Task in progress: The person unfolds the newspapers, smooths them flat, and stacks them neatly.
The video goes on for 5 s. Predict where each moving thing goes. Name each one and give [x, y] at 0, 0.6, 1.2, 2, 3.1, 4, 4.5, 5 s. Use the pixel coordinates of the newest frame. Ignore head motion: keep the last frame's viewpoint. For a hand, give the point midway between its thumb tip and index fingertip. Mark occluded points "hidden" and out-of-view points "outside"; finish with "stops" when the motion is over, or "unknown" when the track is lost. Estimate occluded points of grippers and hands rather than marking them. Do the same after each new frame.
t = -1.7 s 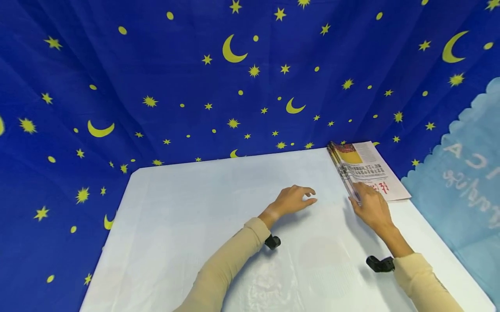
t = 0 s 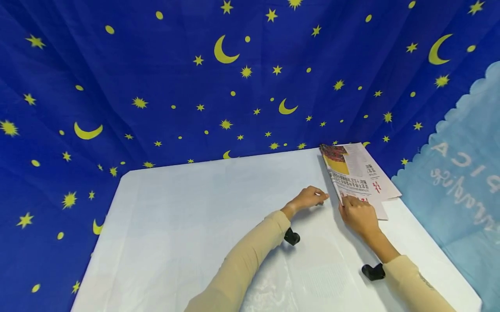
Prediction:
newspaper with red masthead: [353, 180] [335, 198] [313, 208] [283, 227] [249, 242] [250, 248] stops
left hand: [327, 197] [313, 190] [288, 202] [256, 231] [223, 247] stops
right hand: [342, 202] [319, 214] [297, 233] [267, 276] [269, 243] [274, 226] [272, 221] [272, 227]

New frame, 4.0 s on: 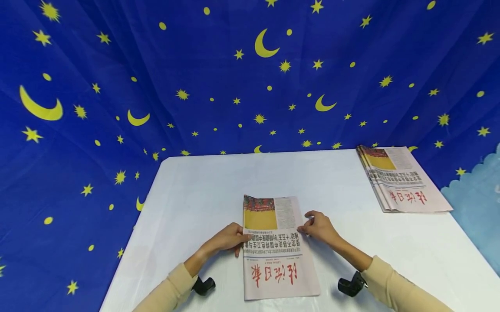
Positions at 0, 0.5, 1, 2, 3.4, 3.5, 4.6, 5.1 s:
left hand: [250, 242] [249, 243] [250, 242] [246, 201] [245, 203] [245, 203] [242, 204] [240, 203]
right hand: [301, 224] [299, 219] [299, 226] [299, 226] [300, 222] [299, 223] [292, 240] [291, 238]

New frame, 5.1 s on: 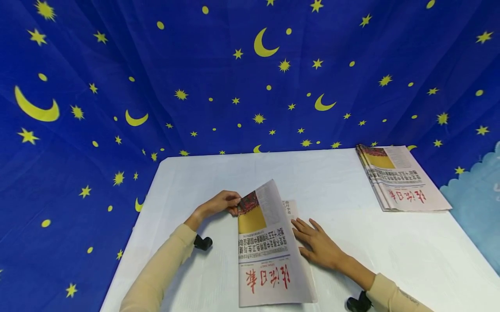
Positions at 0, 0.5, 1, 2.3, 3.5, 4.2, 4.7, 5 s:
newspaper with red masthead: [271, 244] [267, 247] [257, 252] [257, 256] [280, 258] stops
left hand: [240, 203] [237, 196] [229, 203] [202, 218] [214, 239] [226, 271] [221, 298] [221, 304]
right hand: [291, 238] [289, 240] [291, 240] [307, 245] [332, 250] [333, 270] [340, 303] [340, 306]

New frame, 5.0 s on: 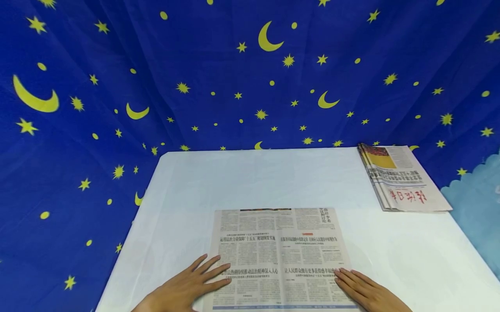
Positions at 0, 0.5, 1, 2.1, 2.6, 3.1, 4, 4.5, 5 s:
left hand: [220, 299] [220, 301] [221, 302] [218, 278] [220, 276] [221, 277] [216, 279] [213, 278] [207, 275]
right hand: [338, 303] [340, 309] outside [326, 308] [274, 289] [256, 291] [270, 306] [313, 305] [337, 302]

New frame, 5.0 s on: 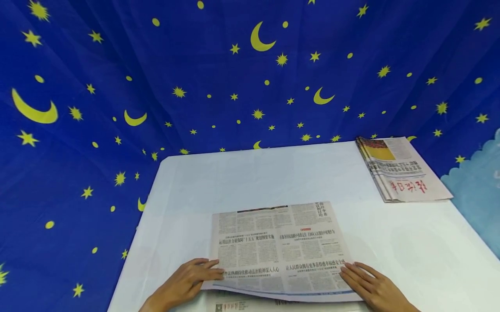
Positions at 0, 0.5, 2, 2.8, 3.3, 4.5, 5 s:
newspaper with red masthead: [280, 254] [279, 252] [272, 215] [271, 211] [273, 210] [278, 218] [277, 218]
left hand: [212, 276] [203, 254] [212, 198] [213, 184] [217, 180] [220, 197] [219, 207]
right hand: [342, 295] [351, 260] [334, 192] [325, 167] [323, 162] [324, 188] [328, 197]

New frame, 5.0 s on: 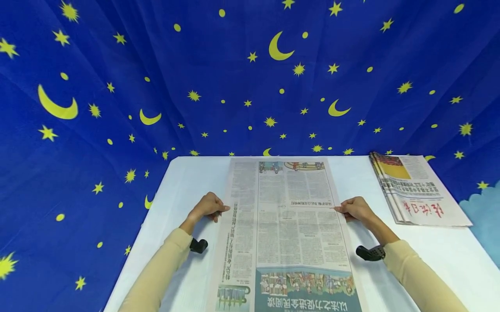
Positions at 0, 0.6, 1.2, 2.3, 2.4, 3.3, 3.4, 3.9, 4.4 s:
left hand: [225, 211] [223, 209] [223, 211] [290, 219] [300, 217] [332, 220] [333, 220] [331, 218] [327, 216]
right hand: [337, 211] [336, 219] [334, 220] [337, 227] [337, 226] [334, 226] [334, 226] [332, 226] [331, 222]

